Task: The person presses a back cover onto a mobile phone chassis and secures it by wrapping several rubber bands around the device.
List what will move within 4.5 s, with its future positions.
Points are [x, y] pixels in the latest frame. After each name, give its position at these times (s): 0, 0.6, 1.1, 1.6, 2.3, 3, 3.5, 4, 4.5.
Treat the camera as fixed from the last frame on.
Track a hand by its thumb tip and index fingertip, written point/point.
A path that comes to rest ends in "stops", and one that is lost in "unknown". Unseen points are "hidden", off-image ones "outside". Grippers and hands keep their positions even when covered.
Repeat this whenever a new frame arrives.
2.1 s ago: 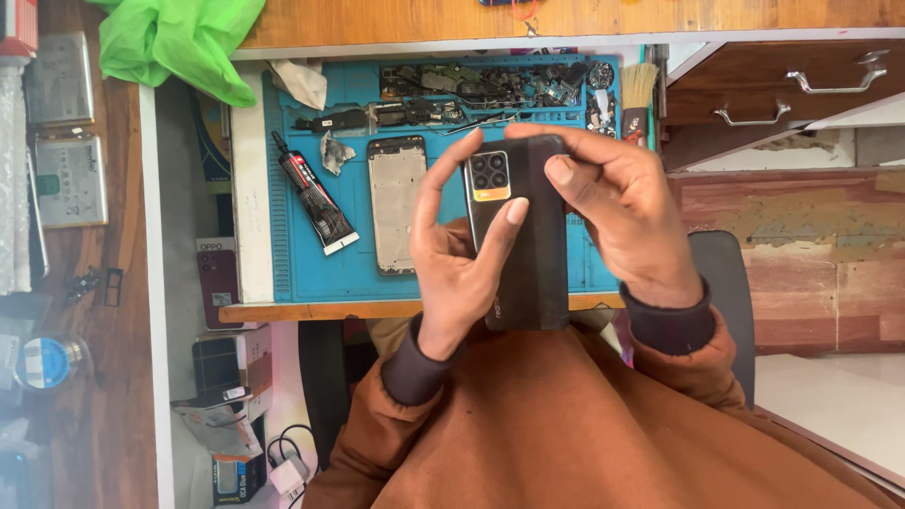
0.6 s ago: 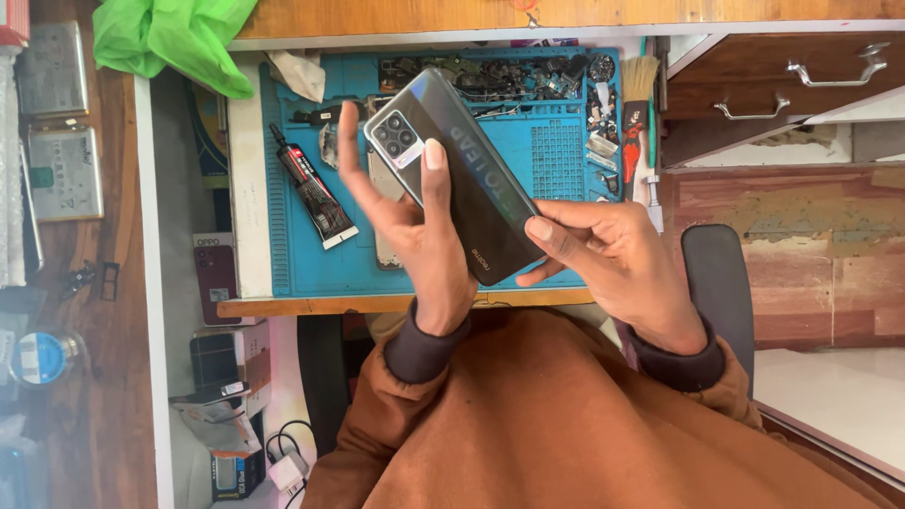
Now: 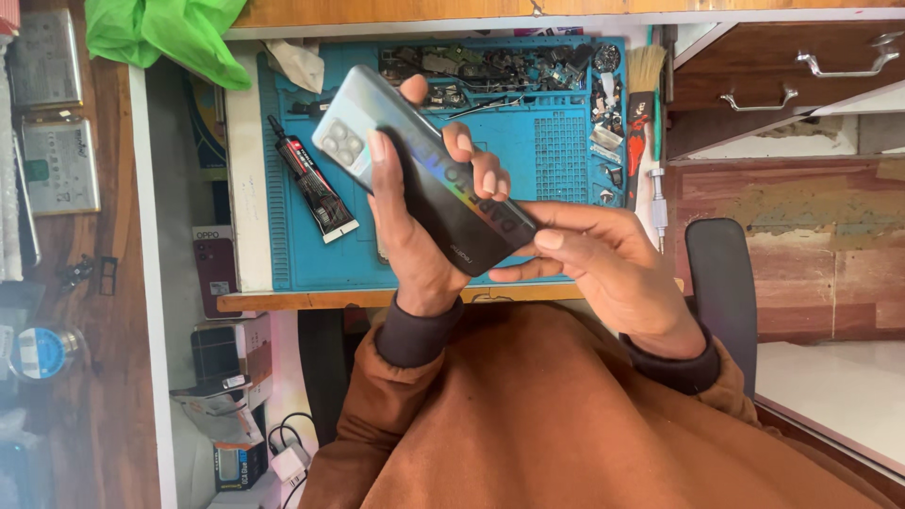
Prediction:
black Realme smartphone: [424, 171] [409, 189] [405, 160] [418, 168] [468, 170] [512, 178] [528, 212] [490, 255] [492, 261]
left hand: [369, 147]/[418, 95] [365, 178]/[408, 126] [339, 141]/[393, 90] [384, 148]/[383, 98] [405, 157]/[421, 85] [494, 176]/[514, 108] [497, 179]/[540, 132] [447, 214]/[495, 208] [444, 224]/[499, 223]
right hand: [553, 232]/[508, 206] [539, 225]/[509, 209] [507, 190]/[515, 157] [496, 240]/[493, 196] [503, 246]/[495, 178] [547, 202]/[528, 177] [540, 186]/[522, 168] [485, 202]/[473, 180] [458, 211]/[454, 205]

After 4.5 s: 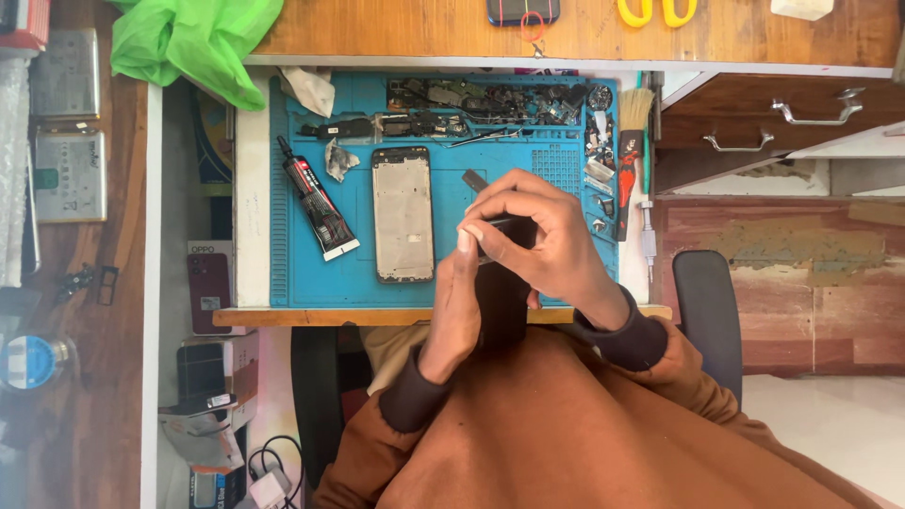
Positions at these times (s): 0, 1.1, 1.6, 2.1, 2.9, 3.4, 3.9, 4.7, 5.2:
black Realme smartphone: [502, 276] [463, 279] [454, 276] [447, 268] [474, 265] [486, 259] [493, 259] [487, 281] [531, 275]
red rubber band: hidden hidden hidden hidden [507, 167] [523, 186] [536, 198] [620, 202] [577, 236]
left hand: [457, 239]/[507, 241] [402, 227]/[478, 196] [389, 228]/[463, 197] [381, 217]/[454, 184] [411, 202]/[495, 176] [427, 195]/[502, 173] [439, 198]/[512, 179] [429, 209]/[515, 211] [487, 255]/[538, 242]
right hand: [474, 227]/[469, 221] [528, 144]/[503, 141] unknown

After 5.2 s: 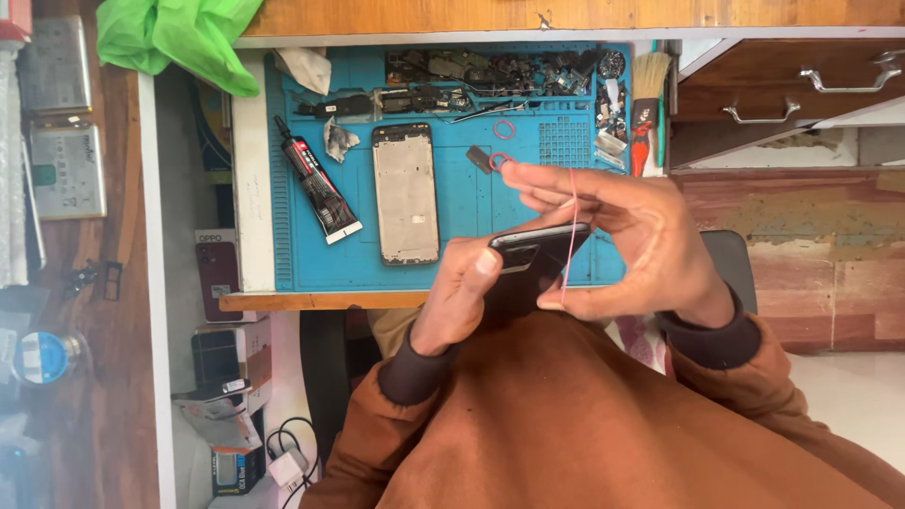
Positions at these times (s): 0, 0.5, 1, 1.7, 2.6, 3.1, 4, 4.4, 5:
black Realme smartphone: [526, 271] [523, 280] [500, 242] [467, 214] [522, 263] [510, 269] [471, 244] [463, 239] [533, 228]
red rubber band: [571, 233] [572, 269] [534, 233] [490, 206] [548, 265] [536, 268] [493, 236] [484, 231] [522, 215]
left hand: [478, 253]/[534, 235] [472, 263]/[553, 229] [416, 193]/[507, 149] [381, 164]/[448, 111] [460, 201]/[515, 221] [447, 204]/[522, 199] [393, 178]/[467, 144] [380, 178]/[444, 131] [452, 241]/[463, 169]
right hand: [552, 299]/[537, 164] [548, 318]/[521, 249] [551, 326]/[537, 289] [539, 303]/[532, 227] [578, 194]/[556, 178] [545, 189]/[528, 178] [525, 330]/[512, 217] [523, 319]/[504, 212] [583, 175]/[560, 176]

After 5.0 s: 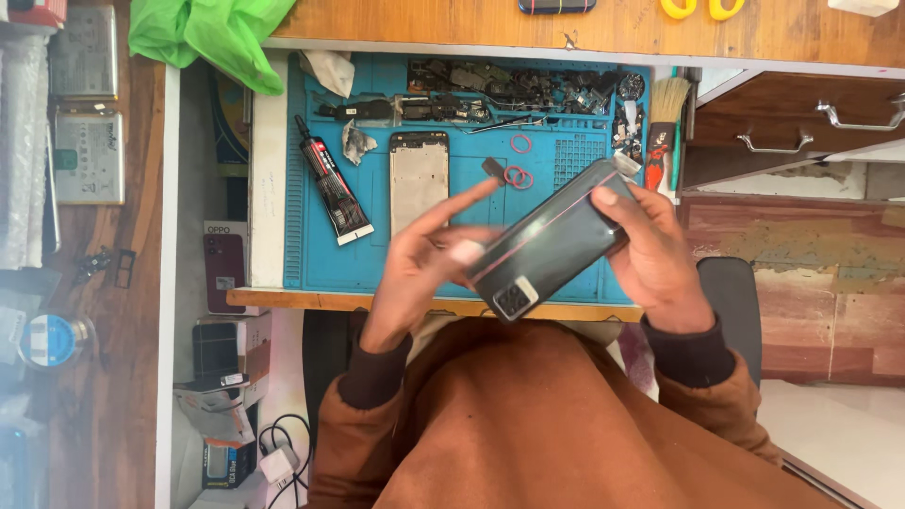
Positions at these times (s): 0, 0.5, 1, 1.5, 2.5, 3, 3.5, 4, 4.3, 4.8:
black Realme smartphone: [552, 240] [447, 230] [450, 199] [454, 181] [548, 280] [546, 281] [515, 219] [513, 216] [511, 218] [508, 190]
red rubber band: [542, 226] [424, 231] [432, 202] [437, 181] [520, 275] [521, 279] [492, 227] [491, 225] [489, 227] [482, 210]
red rubber band: [523, 180] [523, 180] [517, 175] [528, 215] [607, 257] [599, 262] [559, 221] [559, 218] [554, 218] [557, 185]
left hand: [475, 248]/[488, 178] [482, 255]/[437, 184] [490, 216]/[458, 153] [497, 199]/[485, 211] [565, 282]/[584, 272] [568, 284]/[587, 250] [511, 156]/[531, 127] [510, 156]/[528, 125] [506, 156]/[527, 124] [501, 138]/[513, 112]
right hand: [605, 192]/[581, 191] [570, 163]/[569, 153] [531, 178]/[535, 172] [597, 226]/[561, 227] [581, 319]/[561, 209] [578, 318]/[555, 221] [570, 319]/[538, 307] [569, 319]/[535, 295] [567, 306]/[534, 280] [627, 243]/[586, 228]

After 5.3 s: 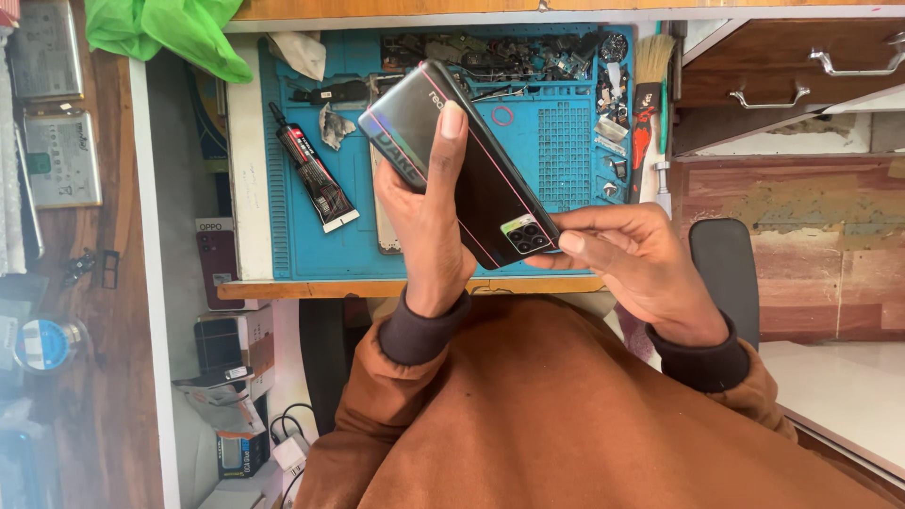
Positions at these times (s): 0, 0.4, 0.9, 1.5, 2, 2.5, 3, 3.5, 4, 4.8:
black Realme smartphone: [461, 165] [454, 179] [444, 204] [445, 221] [440, 194] [442, 206] [446, 222] [440, 166] [435, 164] [470, 147]
red rubber band: [433, 188] [427, 207] [421, 236] [426, 253] [418, 230] [420, 241] [425, 257] [417, 194] [413, 191] [444, 168]
red rubber band: [488, 158] [485, 168] [478, 196] [479, 211] [457, 177] [462, 191] [475, 208] [462, 143] [458, 148] [496, 124]
left hand: [449, 121]/[440, 120] [450, 148]/[444, 138] [440, 182]/[429, 177] [446, 205]/[429, 191] [409, 165]/[416, 179] [423, 188]/[417, 189] [438, 200]/[424, 186] [418, 119]/[418, 119] [402, 104]/[408, 110] [523, 174]/[487, 108]
right hand: [572, 237]/[547, 222] [566, 231]/[545, 221] [579, 220]/[543, 211] [577, 218]/[547, 205] [570, 214]/[539, 200] [572, 212]/[546, 197] [571, 213]/[545, 199] [560, 205]/[524, 204] [553, 207]/[516, 205] [585, 181]/[547, 175]

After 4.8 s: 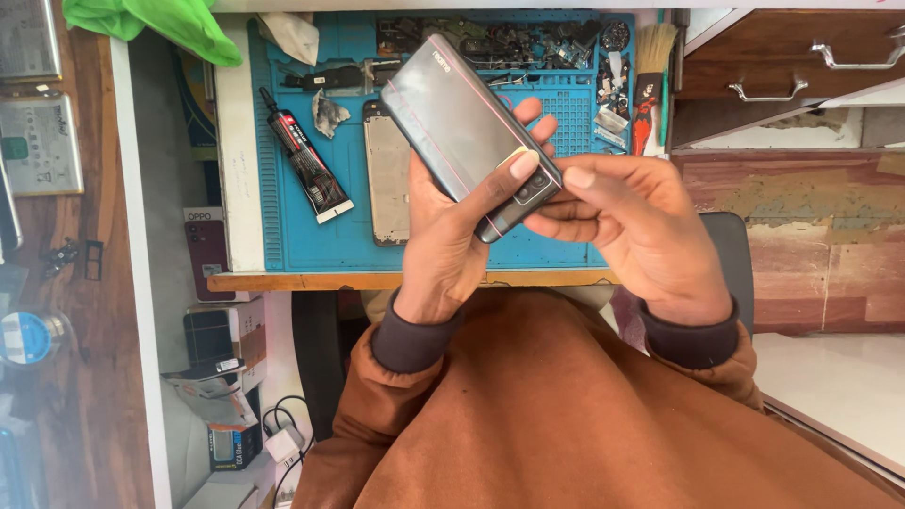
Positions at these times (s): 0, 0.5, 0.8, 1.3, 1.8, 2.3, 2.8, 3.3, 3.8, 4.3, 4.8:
black Realme smartphone: [471, 137] [459, 134] [446, 151] [441, 153] [442, 179] [450, 167] [494, 187] [463, 181] [527, 211] [565, 233] [540, 217]
red rubber band: [444, 158] [434, 165] [423, 183] [417, 187] [423, 209] [432, 204] [472, 219] [447, 211] [503, 229] [538, 238] [510, 220]
red rubber band: [498, 113] [470, 122] [452, 141] [441, 144] [442, 172] [453, 131] [522, 143] [526, 179] [615, 173] [624, 207] [593, 234]
left hand: [526, 165]/[489, 96] [534, 193]/[464, 85] [537, 204]/[485, 117] [521, 205]/[473, 135] [530, 221]/[485, 160] [545, 200]/[500, 145] [565, 213]/[548, 168] [533, 212]/[505, 155] [581, 258]/[577, 191] [586, 263]/[590, 232] [560, 247]/[575, 203]
right hand: [588, 173]/[549, 167] [577, 213]/[554, 167] [581, 207]/[561, 173] [577, 215]/[551, 173] [583, 214]/[562, 186] [593, 194]/[579, 176] [539, 154]/[559, 141] [555, 210]/[554, 198] [663, 201]/[634, 148] [586, 276]/[572, 128] [576, 299]/[547, 237]

